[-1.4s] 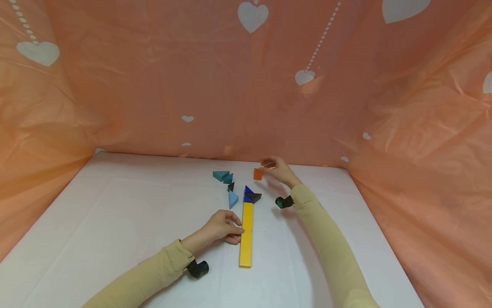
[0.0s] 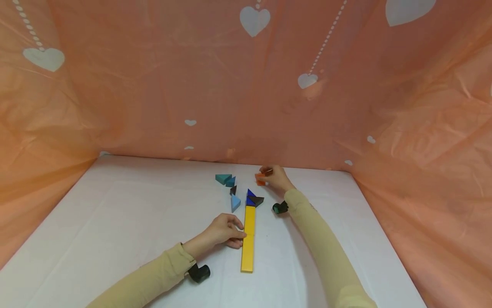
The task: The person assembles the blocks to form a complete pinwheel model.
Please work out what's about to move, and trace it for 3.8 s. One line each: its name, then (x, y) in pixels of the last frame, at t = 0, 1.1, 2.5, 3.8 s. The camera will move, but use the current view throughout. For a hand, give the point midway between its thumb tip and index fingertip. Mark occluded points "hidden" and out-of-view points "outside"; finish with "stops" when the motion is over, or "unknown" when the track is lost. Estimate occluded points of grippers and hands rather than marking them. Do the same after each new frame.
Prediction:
orange triangular block: (261, 179) (259, 178) (256, 184) (250, 186)
right hand: (256, 175) (258, 179) (253, 186) (250, 186)

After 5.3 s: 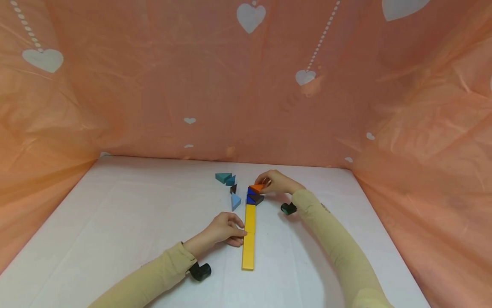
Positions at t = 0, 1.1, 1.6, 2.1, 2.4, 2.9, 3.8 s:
right hand: (254, 190) (254, 189) (254, 190) (254, 190) (255, 188) (261, 185) (251, 215)

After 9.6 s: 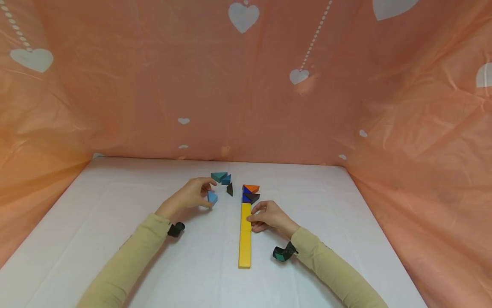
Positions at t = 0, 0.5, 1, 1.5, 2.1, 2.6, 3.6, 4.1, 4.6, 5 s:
left hand: (213, 196) (228, 188) (231, 188) (230, 189) (228, 189) (229, 189) stops

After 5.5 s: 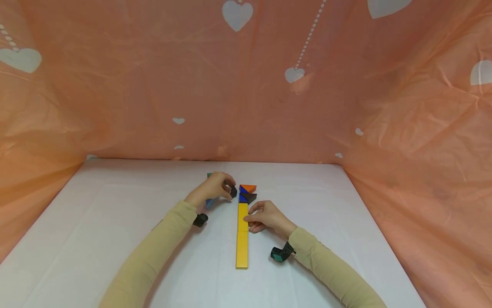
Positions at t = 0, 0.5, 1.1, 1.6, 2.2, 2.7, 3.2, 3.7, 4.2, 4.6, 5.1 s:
left hand: (231, 192) (231, 192) (229, 194) (231, 192) (232, 192) (232, 192) (232, 192) (232, 188) (222, 175) (211, 188) (206, 197)

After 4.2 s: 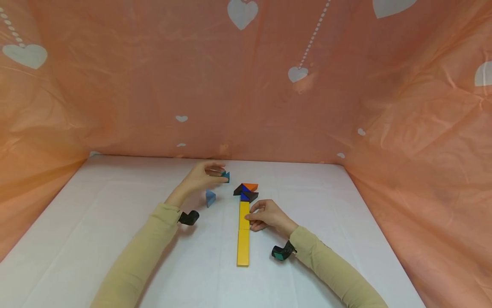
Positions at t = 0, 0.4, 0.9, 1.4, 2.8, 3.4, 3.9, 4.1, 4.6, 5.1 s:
light blue triangular block: (210, 198) (210, 198) (210, 197) (209, 198) (210, 198) (210, 198) (209, 197) (210, 197) (210, 196) (218, 190)
left hand: (224, 174) (212, 187) (208, 195) (208, 197) (212, 202) (209, 196) (208, 199) (208, 199) (211, 199) (219, 192)

